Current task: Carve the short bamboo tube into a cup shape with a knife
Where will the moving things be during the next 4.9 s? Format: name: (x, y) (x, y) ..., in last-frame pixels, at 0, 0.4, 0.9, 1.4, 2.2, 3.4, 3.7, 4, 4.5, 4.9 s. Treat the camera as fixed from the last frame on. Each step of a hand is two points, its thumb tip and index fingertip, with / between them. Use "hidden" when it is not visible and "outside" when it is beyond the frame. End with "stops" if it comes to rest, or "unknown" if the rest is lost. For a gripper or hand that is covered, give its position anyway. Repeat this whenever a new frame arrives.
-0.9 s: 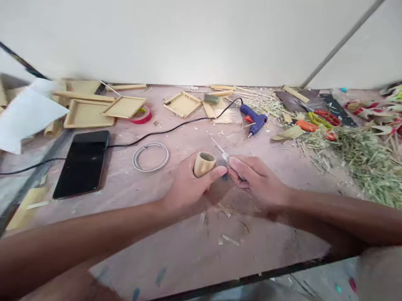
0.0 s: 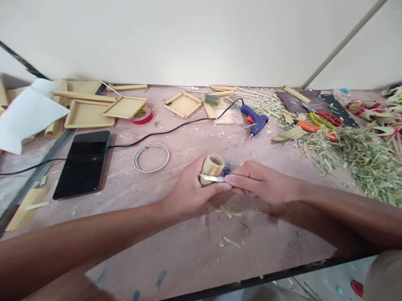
small carving knife: (221, 179) (232, 154) (223, 176) (223, 183) (223, 182) (223, 175) (236, 146) (224, 177) (223, 182) (222, 179)
left hand: (235, 184)/(222, 172) (235, 177)/(216, 178) (234, 183)/(220, 168) (236, 187)/(222, 173) (235, 186)/(224, 172) (234, 182)/(216, 172) (231, 170)/(213, 174) (228, 181)/(220, 165) (234, 188)/(227, 170) (234, 186)/(219, 176)
right hand: (222, 181)/(246, 195) (234, 150)/(246, 177) (226, 180)/(243, 193) (224, 187)/(247, 199) (223, 185)/(247, 197) (225, 177)/(240, 194) (234, 152)/(245, 177) (226, 177)/(246, 194) (222, 185)/(250, 196) (221, 180)/(243, 196)

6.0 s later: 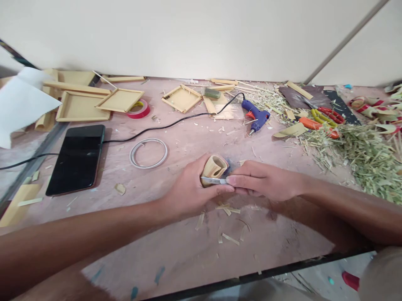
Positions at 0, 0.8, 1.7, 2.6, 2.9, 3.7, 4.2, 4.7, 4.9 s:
short bamboo tube: (214, 169) (203, 161) (214, 169) (214, 167) (212, 168) (209, 178) (212, 179) (215, 180) (215, 184)
small carving knife: (223, 181) (241, 143) (255, 160) (240, 178) (242, 175) (267, 151) (255, 170) (238, 182) (237, 189)
left hand: (235, 186)/(221, 174) (228, 166)/(212, 167) (223, 180)/(224, 175) (224, 177)/(223, 165) (221, 176)/(222, 153) (215, 174)/(218, 169) (217, 177)/(217, 173) (227, 188)/(217, 177) (228, 195)/(219, 178)
right hand: (222, 181)/(249, 195) (239, 136)/(249, 166) (255, 166)/(266, 181) (240, 181)/(244, 188) (242, 178)/(250, 190) (258, 154)/(264, 167) (252, 176)/(250, 180) (238, 188)/(244, 196) (238, 194)/(246, 213)

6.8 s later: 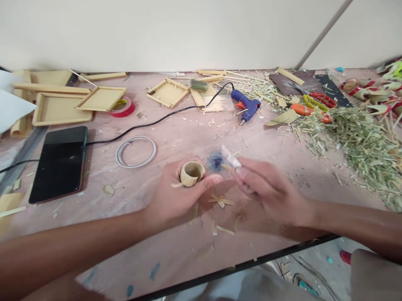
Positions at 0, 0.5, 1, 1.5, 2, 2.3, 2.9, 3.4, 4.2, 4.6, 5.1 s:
short bamboo tube: (192, 174) (199, 180) (198, 182) (196, 179) (201, 182) (199, 183) (192, 178) (199, 185) (195, 181) (202, 183) (203, 182)
small carving knife: (234, 162) (222, 187) (220, 190) (218, 185) (223, 187) (221, 189) (230, 165) (221, 190) (229, 172) (221, 192) (222, 193)
left hand: (222, 179)/(202, 187) (229, 194)/(211, 185) (231, 196)/(207, 192) (228, 190)/(205, 189) (228, 191)/(206, 191) (230, 195)/(208, 192) (224, 181)/(203, 188) (231, 197)/(208, 192) (229, 190)/(206, 190) (232, 199)/(214, 188) (230, 198)/(213, 186)
right hand: (234, 171)/(244, 190) (225, 189)/(241, 207) (224, 192)/(235, 209) (221, 189)/(226, 206) (229, 194)/(242, 205) (226, 192)/(240, 210) (231, 167)/(241, 188) (223, 192)/(240, 212) (231, 174)/(246, 195) (225, 194)/(233, 212) (224, 192)/(233, 213)

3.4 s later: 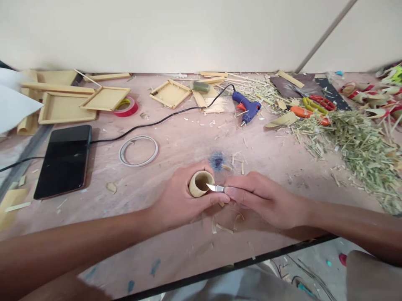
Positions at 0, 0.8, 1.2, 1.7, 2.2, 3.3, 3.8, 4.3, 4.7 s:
short bamboo tube: (200, 184) (196, 180) (203, 182) (204, 181) (202, 179) (202, 182) (198, 176) stops
small carving knife: (221, 189) (229, 171) (222, 191) (223, 192) (222, 187) (221, 189) (220, 181) (222, 183) (221, 179)
left hand: (231, 196)/(209, 190) (229, 189)/(207, 188) (232, 198)/(214, 186) (230, 197)/(213, 185) (227, 194)/(209, 185) (230, 197)/(210, 189) (228, 186)/(206, 185) (225, 191)/(205, 186) (226, 182)/(203, 184)
right hand: (224, 191)/(240, 210) (231, 173)/(246, 194) (225, 192)/(233, 211) (224, 191)/(233, 211) (224, 191)/(226, 206) (225, 192)/(234, 208) (222, 185)/(227, 203) (224, 186)/(233, 204) (225, 180)/(231, 195)

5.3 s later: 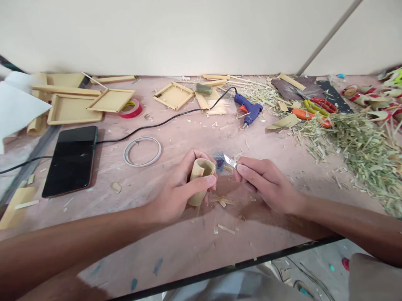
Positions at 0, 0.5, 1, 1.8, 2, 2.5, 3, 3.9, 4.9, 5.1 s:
short bamboo tube: (200, 180) (212, 171) (209, 171) (202, 170) (205, 172) (209, 176) (203, 173) (201, 173) (200, 178) (202, 179)
small carving knife: (234, 165) (228, 179) (226, 181) (234, 169) (228, 181) (224, 187) (228, 182) (231, 178) (231, 171) (228, 185)
left hand: (219, 175)/(210, 170) (224, 182)/(223, 162) (230, 184)/(221, 171) (229, 176)/(214, 181) (230, 186)/(216, 173) (234, 202)/(218, 179) (231, 189)/(214, 181) (233, 189)/(212, 186) (233, 189)/(210, 190) (231, 192)/(214, 185)
right hand: (236, 166)/(242, 186) (232, 180)/(239, 201) (227, 186)/(241, 205) (237, 174)/(244, 195) (233, 184)/(244, 203) (230, 189)/(240, 210) (230, 183)/(244, 203) (233, 180)/(243, 202) (234, 176)/(244, 197) (232, 187)/(245, 207)

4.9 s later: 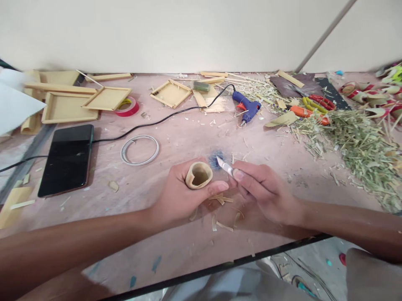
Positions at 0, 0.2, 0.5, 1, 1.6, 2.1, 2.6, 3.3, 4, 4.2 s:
small carving knife: (229, 169) (226, 182) (224, 185) (223, 188) (226, 185) (224, 187) (226, 173) (222, 186) (228, 176) (223, 184)
left hand: (231, 187)/(208, 187) (229, 189)/(212, 183) (226, 189)/(213, 178) (230, 196)/(209, 188) (227, 190)/(212, 179) (228, 193)/(211, 185) (228, 180)/(208, 185) (230, 191)/(214, 179) (223, 184)/(212, 163) (225, 189)/(218, 164)
right hand: (232, 174)/(242, 194) (230, 184)/(243, 205) (228, 188)/(241, 209) (228, 191)/(242, 211) (230, 187)/(245, 208) (226, 189)/(242, 210) (230, 178)/(241, 198) (224, 186)/(240, 208) (230, 178)/(240, 199) (228, 188)/(236, 207)

